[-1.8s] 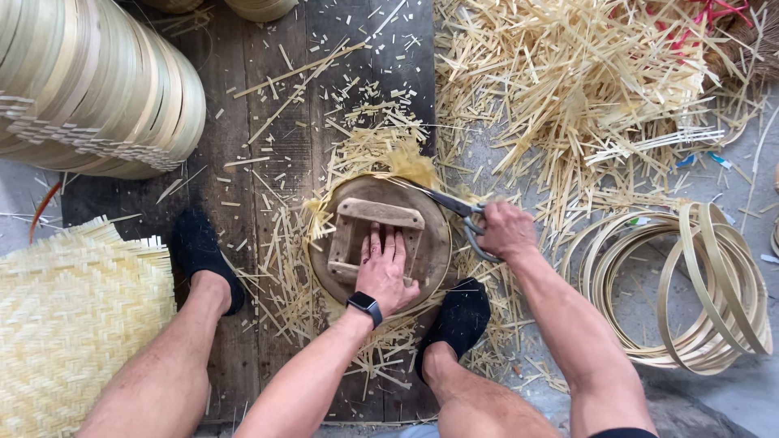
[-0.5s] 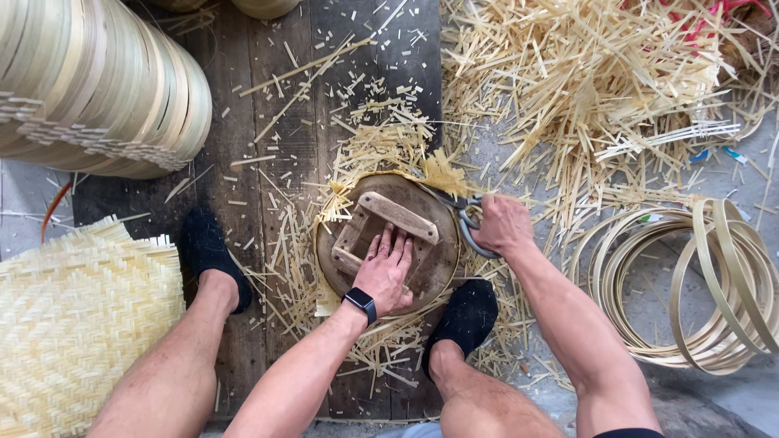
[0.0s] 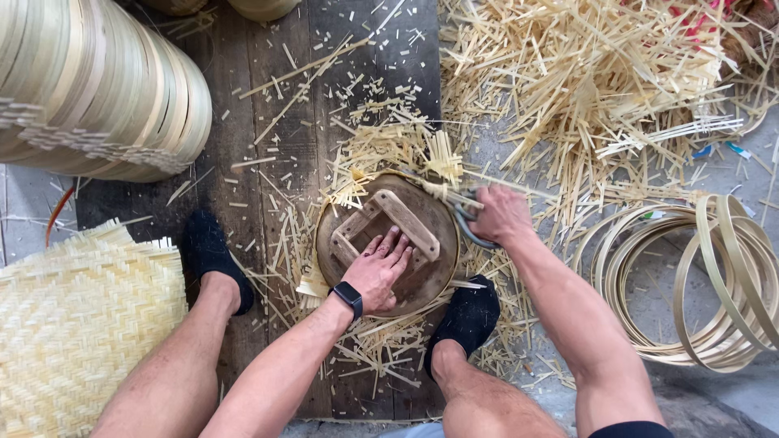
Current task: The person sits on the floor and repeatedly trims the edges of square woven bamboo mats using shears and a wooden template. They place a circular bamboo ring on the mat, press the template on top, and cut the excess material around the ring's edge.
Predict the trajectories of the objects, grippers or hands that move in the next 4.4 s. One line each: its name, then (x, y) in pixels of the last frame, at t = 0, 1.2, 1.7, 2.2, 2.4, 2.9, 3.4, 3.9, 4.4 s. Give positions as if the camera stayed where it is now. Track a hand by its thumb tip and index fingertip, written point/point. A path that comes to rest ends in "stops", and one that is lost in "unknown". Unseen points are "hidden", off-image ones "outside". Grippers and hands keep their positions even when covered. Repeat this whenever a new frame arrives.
grey-handled shears: (460, 208) (477, 212) (472, 211) (485, 208) (448, 204) (448, 202) (454, 206) (479, 203) (469, 201)
left hand: (387, 298)/(406, 247) (418, 285)/(413, 227) (398, 295)/(418, 244) (423, 262)/(384, 226) (437, 265)/(398, 225) (423, 292)/(408, 237) (405, 306)/(414, 249) (387, 310)/(411, 258) (371, 309)/(406, 270)
right hand: (464, 213)/(489, 203) (486, 215)/(504, 210) (472, 218)/(498, 208) (487, 222)/(509, 211) (461, 217)/(483, 195) (460, 208)/(478, 195) (466, 215)/(481, 194) (491, 212)/(505, 216) (484, 209)/(496, 211)

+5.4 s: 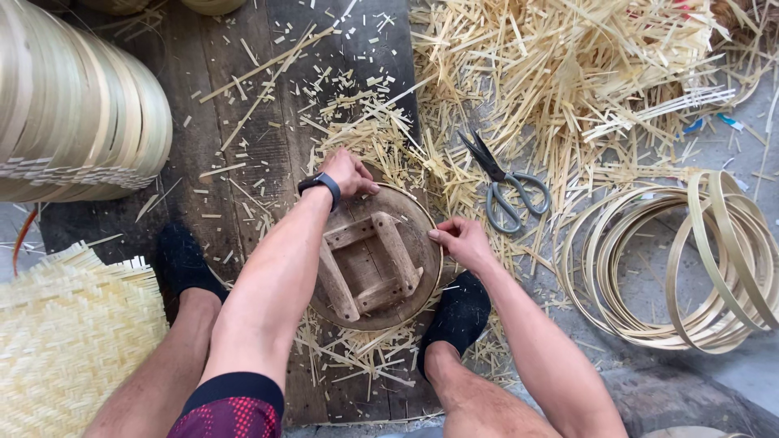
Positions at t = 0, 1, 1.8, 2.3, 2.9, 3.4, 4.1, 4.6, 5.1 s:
round wooden template: (370, 257) (365, 251) (364, 230) (385, 217) (397, 226) (381, 217) (359, 204) stops
round woven bamboo tray: (370, 257) (367, 250) (365, 228) (373, 189) (277, 180) (337, 218) hidden hidden hidden
left hand: (375, 187)/(367, 179) (301, 272)/(305, 282) (341, 281)/(337, 285) (337, 267)/(316, 226) (154, 154)/(177, 163) (389, 227)/(371, 214) unknown
right hand: (433, 233)/(437, 233) (432, 255)/(436, 251) (430, 246)/(442, 233) (433, 204)/(402, 181) (440, 247)/(426, 228) (444, 272)/(440, 271) (452, 253)/(449, 253) (451, 248)/(449, 248) (452, 245)/(450, 245)

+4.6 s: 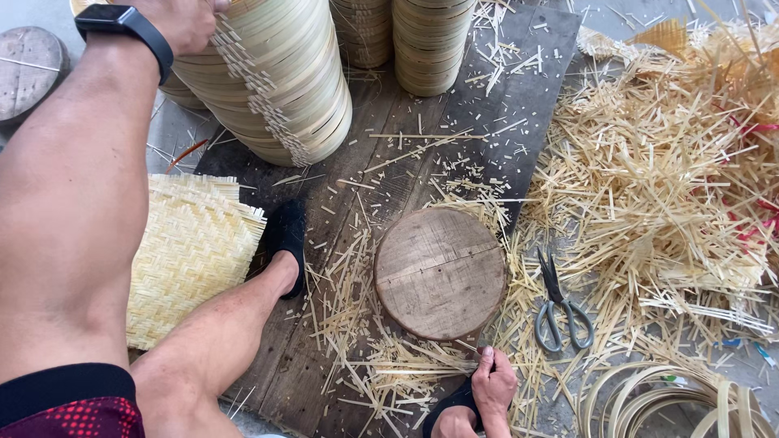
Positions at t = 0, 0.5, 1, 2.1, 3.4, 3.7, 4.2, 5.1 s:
square woven bamboo mat: (185, 258) (185, 258) (140, 259) (443, 292) (454, 282) (437, 278) (424, 272) (441, 274)
bamboo ring: hidden hidden hidden hidden hidden hidden outside (531, 292)
left hand: (207, 13)/(209, 16) (227, 63)/(213, 40) (226, 295)/(198, 270) (394, 363)/(405, 347) (397, 286)/(389, 291) (376, 265)/(367, 261) (376, 258)/(371, 250) (434, 214)/(449, 237)
right hand: (488, 349)/(484, 349) (491, 346)/(486, 346) (488, 344)/(484, 343) (501, 328)/(496, 318) (420, 319)/(437, 287) (426, 316)/(444, 285) outside (693, 296)/(656, 313)

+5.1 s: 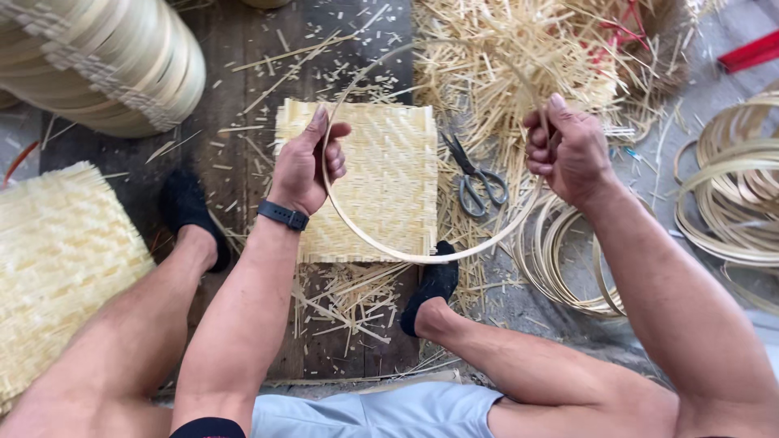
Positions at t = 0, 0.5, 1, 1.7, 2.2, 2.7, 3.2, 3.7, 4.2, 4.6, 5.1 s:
square woven bamboo mat: (363, 183) (363, 183) (363, 183) (363, 183) (363, 183) (363, 183) (363, 183) (363, 183) (367, 189) (365, 198) (361, 200)
bamboo ring: (435, 151) (395, 204) (379, 190) (364, 197) (362, 195) (364, 198) (361, 200) (362, 198) (370, 203) stops
left hand: (321, 111)/(346, 132) (294, 145)/(293, 172) (272, 143)/(280, 165) (295, 196)/(290, 176) (293, 194)/(290, 185) (296, 196)/(289, 189) (294, 197)/(287, 192) (316, 161)/(303, 143) (354, 136)/(353, 134) (352, 132)/(346, 144) (356, 131)/(344, 149)
right hand: (554, 96)/(533, 125) (485, 131)/(498, 167) (484, 146)/(484, 183) (428, 193)/(432, 183) (428, 193)/(433, 189) (427, 194)/(433, 189) (427, 199)/(433, 194) (336, 257)/(346, 209) (347, 220)/(351, 196) (368, 135)/(368, 139) (402, 150)/(413, 156)

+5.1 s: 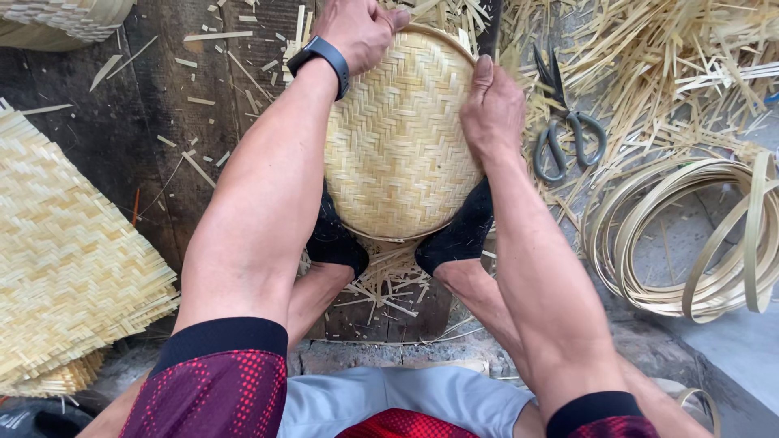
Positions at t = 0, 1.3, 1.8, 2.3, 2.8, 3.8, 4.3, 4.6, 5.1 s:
grey-handled shears: (564, 114) (564, 114) (564, 114) (564, 114) (564, 114) (564, 114) (564, 114) (564, 114) (548, 144)
round wooden template: hidden hidden hidden hidden hidden (427, 175) (423, 190) (418, 188) (415, 176)
square woven bamboo mat: (399, 131) (400, 149) (400, 152) (408, 107) (401, 148) (430, 177) (427, 193) (422, 191) (419, 178)
bamboo ring: (402, 133) (403, 149) (404, 155) (408, 109) (400, 149) (430, 177) (426, 193) (422, 191) (418, 178)
left hand: (409, 14)/(383, 47) (300, 87)/(297, 108) (308, 93)/(313, 120) (286, 115)/(276, 127) (300, 122)/(304, 130) (365, 142)/(335, 124) (390, 193)/(349, 139) (394, 186)/(355, 136) (466, 192)/(441, 127)
right hand: (480, 61)/(491, 64) (318, 60)/(367, 65) (328, 52)/(370, 48) (669, 220)/(694, 207) (495, 159)/(496, 157) (499, 175)/(529, 142) (445, 182)/(473, 130) (516, 175)/(534, 151) (540, 188)/(563, 169)

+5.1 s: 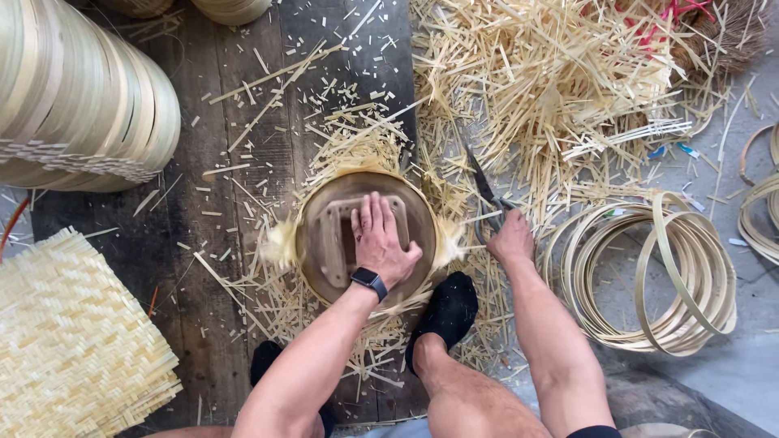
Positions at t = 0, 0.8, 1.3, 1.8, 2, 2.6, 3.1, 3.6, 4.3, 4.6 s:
grey-handled shears: (492, 201) (446, 245) (463, 243) (414, 230) (439, 216) (447, 241) (448, 218) (457, 212) (440, 201) (456, 208)
round wooden template: (368, 237) (363, 235) (361, 235) (344, 243) (350, 243) (355, 221) (355, 226) (357, 227) (363, 236) (360, 234)
square woven bamboo mat: (368, 237) (362, 235) (360, 235) (343, 243) (349, 243) (355, 222) (354, 226) (356, 228) (362, 237) (360, 234)
bamboo ring: (368, 237) (362, 235) (360, 235) (343, 243) (349, 243) (355, 222) (354, 226) (356, 228) (362, 237) (360, 234)
left hand: (412, 244)/(379, 198) (408, 253)/(387, 204) (402, 263)/(395, 212) (367, 283)/(389, 251) (376, 287)/(391, 252) (397, 250)/(395, 212) (383, 259)/(395, 221) (373, 269)/(399, 239) (362, 280)/(396, 261) (369, 281)/(377, 245)
right hand: (496, 237)/(511, 218) (431, 267)/(430, 267) (458, 263)/(478, 245) (402, 234)/(409, 248) (422, 235)/(431, 246) (444, 256)/(467, 254) (452, 227)/(469, 227) (462, 221)/(479, 223) (452, 212)/(468, 194) (468, 214)/(478, 213)

